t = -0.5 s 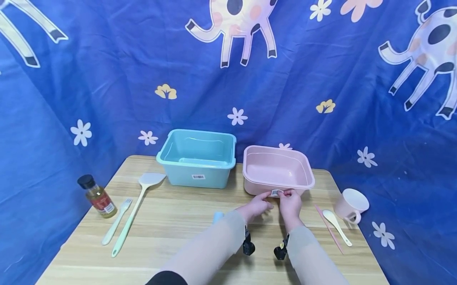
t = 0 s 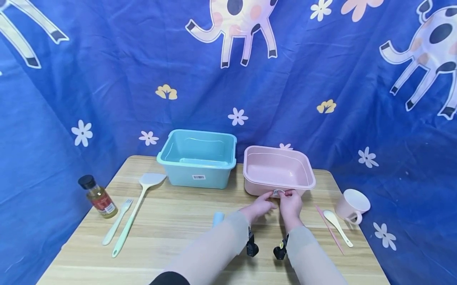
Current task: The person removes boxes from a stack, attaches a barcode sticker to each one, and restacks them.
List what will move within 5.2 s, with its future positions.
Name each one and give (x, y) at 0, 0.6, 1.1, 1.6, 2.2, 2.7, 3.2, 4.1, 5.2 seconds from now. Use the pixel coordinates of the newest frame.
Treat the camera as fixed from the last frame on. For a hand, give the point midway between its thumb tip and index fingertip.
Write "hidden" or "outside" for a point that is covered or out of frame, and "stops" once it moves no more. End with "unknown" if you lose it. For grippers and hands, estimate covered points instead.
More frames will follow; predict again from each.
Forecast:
right hand: (270, 194) (271, 193) (271, 193) (271, 193) (272, 193) (273, 194) (274, 194) (271, 196) (285, 198)

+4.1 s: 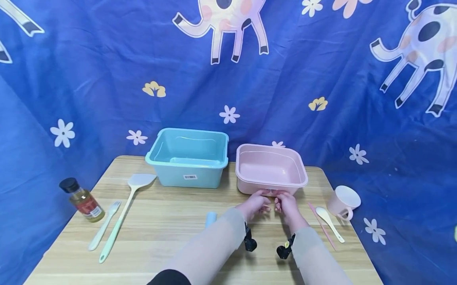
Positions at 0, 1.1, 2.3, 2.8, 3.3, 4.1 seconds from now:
pink plastic tub: (271, 169) (271, 169) (275, 174) (272, 142) (210, 125) (186, 139)
white barcode sticker: hidden (271, 190) (276, 194) (275, 164) (213, 147) (188, 162)
left hand: (258, 198) (249, 197) (231, 176) (220, 147) (151, 127) (127, 142)
right hand: (264, 195) (278, 196) (302, 184) (305, 149) (242, 133) (211, 151)

